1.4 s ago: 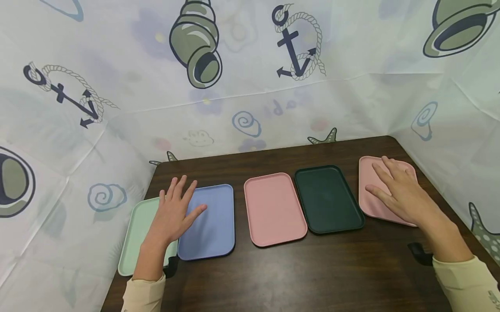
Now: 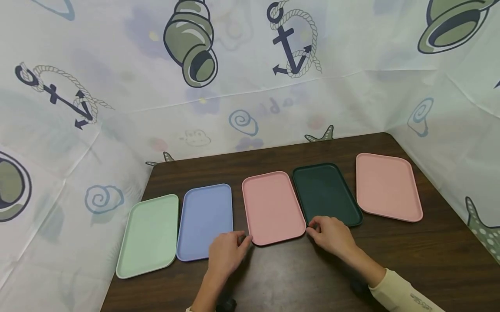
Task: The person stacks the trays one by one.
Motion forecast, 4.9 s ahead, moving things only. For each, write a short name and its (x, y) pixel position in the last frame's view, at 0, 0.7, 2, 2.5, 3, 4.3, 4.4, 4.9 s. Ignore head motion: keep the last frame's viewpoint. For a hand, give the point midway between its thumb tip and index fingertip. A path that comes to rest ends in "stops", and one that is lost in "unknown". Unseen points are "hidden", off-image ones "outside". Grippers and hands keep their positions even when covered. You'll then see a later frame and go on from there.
pink tray: (273, 208) (271, 207) (267, 194) (266, 188) stops
left hand: (241, 234) (246, 233) (239, 219) (238, 214) (239, 209) (244, 217) (250, 220) (297, 229)
right hand: (301, 230) (294, 229) (286, 214) (284, 208) (284, 207) (297, 199) (306, 193) (339, 175)

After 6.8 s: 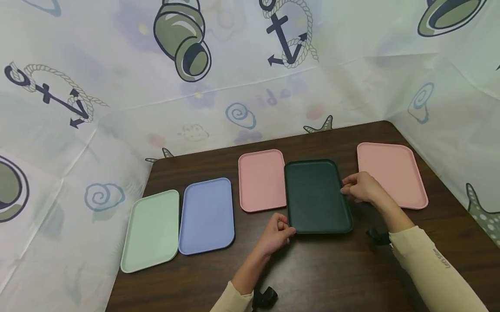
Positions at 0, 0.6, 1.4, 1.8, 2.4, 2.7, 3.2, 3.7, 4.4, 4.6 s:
dark green tray: (316, 197) (278, 209) (268, 212) (267, 207) (267, 200) (266, 196) (266, 190) (265, 184) stops
left hand: (284, 225) (249, 242) (236, 238) (236, 234) (236, 226) (235, 220) (236, 212) (235, 205) (235, 201) (235, 201)
right hand: (335, 186) (296, 197) (285, 200) (283, 199) (283, 193) (283, 192) (282, 186) (281, 180) stops

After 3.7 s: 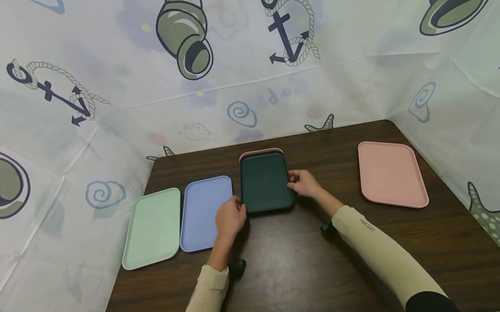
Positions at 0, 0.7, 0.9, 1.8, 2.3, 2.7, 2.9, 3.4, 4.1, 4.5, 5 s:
blue tray: (207, 213) (207, 213) (207, 213) (207, 213) (207, 213) (207, 213) (207, 213) (207, 213) (210, 212) (210, 221) (209, 223)
left hand: (236, 204) (236, 200) (236, 199) (236, 198) (236, 205) (202, 228) (183, 241) (176, 249) (179, 242) (179, 253) (182, 251)
right hand: (282, 178) (281, 176) (281, 175) (281, 175) (284, 172) (270, 174) (255, 186) (229, 219) stops

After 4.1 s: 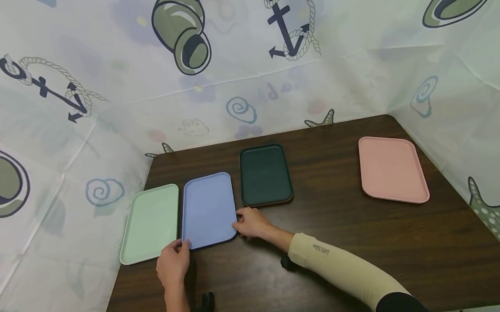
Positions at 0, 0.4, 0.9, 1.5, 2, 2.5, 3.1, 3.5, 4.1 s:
blue tray: (209, 210) (210, 219) (209, 221) (227, 214) (265, 221) (271, 217) (269, 206) (266, 199) (266, 189)
left hand: (179, 240) (179, 250) (182, 249) (198, 244) (232, 250) (239, 246) (238, 231) (236, 223) (235, 210)
right hand: (229, 218) (232, 220) (232, 220) (253, 219) (290, 233) (295, 230) (292, 217) (290, 211) (288, 203)

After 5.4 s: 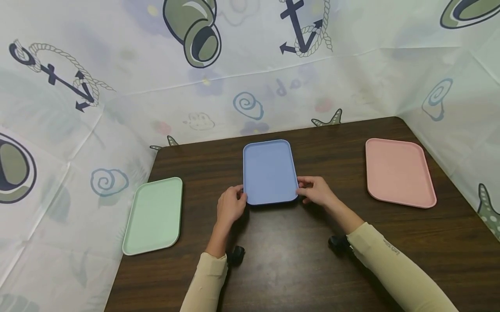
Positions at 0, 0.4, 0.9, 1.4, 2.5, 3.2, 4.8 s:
blue tray: (270, 172) (270, 173) (270, 171) (270, 171) (289, 166) stops
left hand: (238, 189) (238, 188) (238, 187) (239, 188) (276, 218) (347, 195) (362, 186)
right hand: (290, 185) (289, 184) (289, 183) (289, 183) (354, 186) (431, 175) unknown

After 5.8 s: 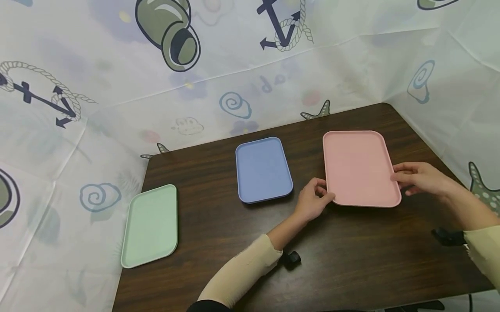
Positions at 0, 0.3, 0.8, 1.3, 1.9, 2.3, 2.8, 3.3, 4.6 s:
pink tray: (360, 168) (336, 176) (293, 198) (270, 212) (271, 212) (269, 205) (266, 197) (265, 189) (262, 171)
left hand: (323, 189) (301, 202) (260, 229) (238, 244) (239, 243) (238, 235) (236, 225) (235, 214) (233, 194)
right hand: (383, 172) (360, 180) (318, 198) (294, 213) (292, 212) (291, 206) (288, 199) (286, 191) (281, 173)

